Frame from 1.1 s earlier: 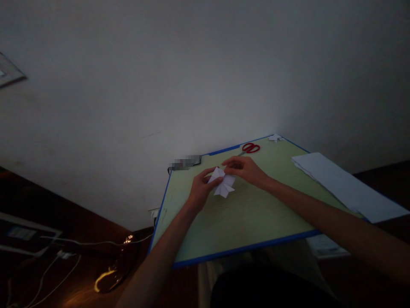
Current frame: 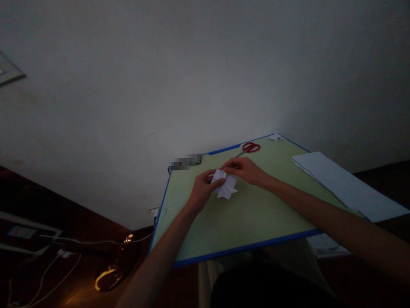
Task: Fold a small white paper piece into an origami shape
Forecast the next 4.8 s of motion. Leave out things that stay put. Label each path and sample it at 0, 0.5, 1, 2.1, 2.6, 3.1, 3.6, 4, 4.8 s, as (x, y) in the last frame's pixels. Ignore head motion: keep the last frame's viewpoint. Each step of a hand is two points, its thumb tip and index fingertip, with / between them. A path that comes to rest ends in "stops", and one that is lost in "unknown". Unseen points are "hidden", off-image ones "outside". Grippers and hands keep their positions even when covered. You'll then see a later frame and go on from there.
small white origami paper: (224, 184) (225, 183) (224, 184) (222, 185) (222, 183) (222, 184) (225, 185) (224, 187) (218, 178)
right hand: (224, 171)/(222, 171) (224, 170)/(222, 171) (223, 171)/(222, 171) (222, 177)/(223, 179) (224, 172)/(225, 178) (223, 175)/(226, 177) (223, 171)/(231, 177) (222, 170)/(228, 177) (222, 172)/(226, 175)

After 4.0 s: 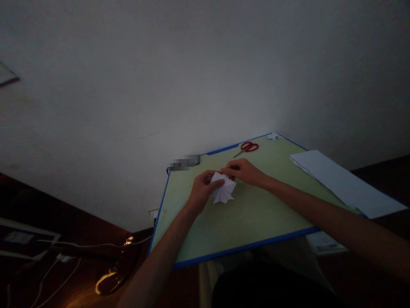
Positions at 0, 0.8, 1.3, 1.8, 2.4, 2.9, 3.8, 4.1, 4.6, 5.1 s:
small white origami paper: (223, 187) (217, 179) (215, 178) (214, 176) (215, 178) (218, 180) stops
left hand: (226, 181)/(221, 176) (221, 177)/(214, 171) (219, 178)/(211, 171) (218, 175)/(212, 172) (219, 178)/(215, 174) (221, 177)/(219, 176) (221, 178)/(219, 175) (221, 177)/(220, 174) (223, 176)/(220, 175) (225, 179)/(221, 175)
right hand: (221, 171)/(227, 177) (221, 173)/(225, 175) (223, 175)/(217, 162) (222, 175)/(218, 172) (226, 174)/(220, 171) (223, 170)/(226, 173) (223, 173)/(223, 175) (222, 171)/(223, 172) stops

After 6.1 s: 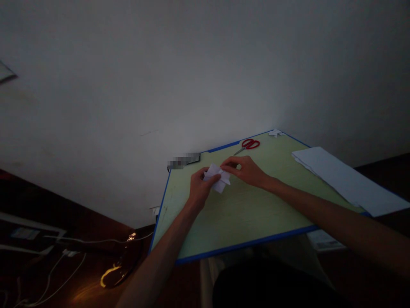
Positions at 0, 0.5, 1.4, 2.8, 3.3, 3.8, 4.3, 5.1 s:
small white origami paper: (217, 177) (216, 178) (216, 176) (219, 167) (218, 168) (222, 167) (219, 168) (218, 169)
left hand: (222, 175)/(217, 172) (221, 175)/(217, 173) (221, 174)/(216, 171) (224, 174)/(214, 164) (222, 175)/(221, 171) (222, 172)/(219, 172) (216, 170)/(215, 170) (217, 170)/(216, 171)
right hand: (222, 169)/(221, 169) (221, 173)/(226, 175) (222, 171)/(227, 173) (222, 164)/(225, 163) (221, 171)/(220, 158) (220, 170)/(223, 168) stops

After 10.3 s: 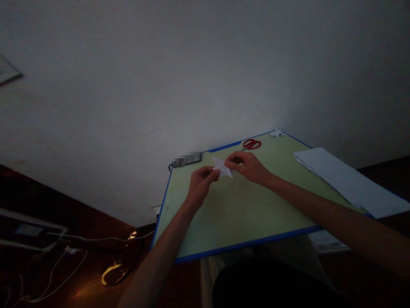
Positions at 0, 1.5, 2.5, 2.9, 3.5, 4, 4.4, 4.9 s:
left hand: (221, 171)/(219, 174) (222, 171)/(218, 175) (221, 170)/(219, 172) (221, 170)/(220, 173) (220, 170)/(215, 162) (223, 177)/(219, 160) (222, 171)/(222, 169) (221, 170)/(217, 166)
right hand: (225, 164)/(226, 165) (223, 168)/(224, 168) (222, 166)/(223, 167) (224, 163)/(226, 164) (223, 168)/(219, 163) (221, 173)/(218, 160) (222, 170)/(224, 159) (223, 167)/(224, 161)

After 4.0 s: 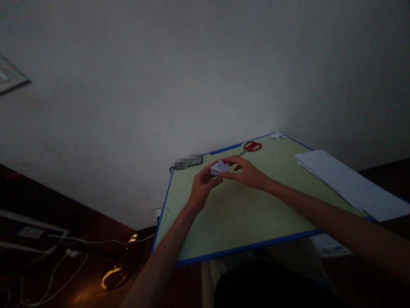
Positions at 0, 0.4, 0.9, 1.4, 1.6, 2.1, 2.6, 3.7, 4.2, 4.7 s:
small white origami paper: (219, 168) (220, 167) (219, 174) (220, 171) (221, 170) (223, 176) stops
left hand: (223, 179)/(219, 162) (223, 173)/(222, 171) (222, 172)/(218, 168) (220, 172)/(214, 166) (221, 173)/(217, 173) (218, 185)/(221, 177) (226, 188)/(227, 186) (224, 180)/(225, 182) (225, 181)/(223, 181) (224, 183)/(228, 182)
right hand: (222, 175)/(219, 162) (223, 172)/(225, 161) (224, 170)/(225, 163) (227, 165)/(226, 156) (228, 167)/(225, 160) (230, 181)/(228, 180) (232, 186)/(229, 184) (231, 179)/(229, 180) (232, 181)/(229, 181) (232, 182)/(229, 182)

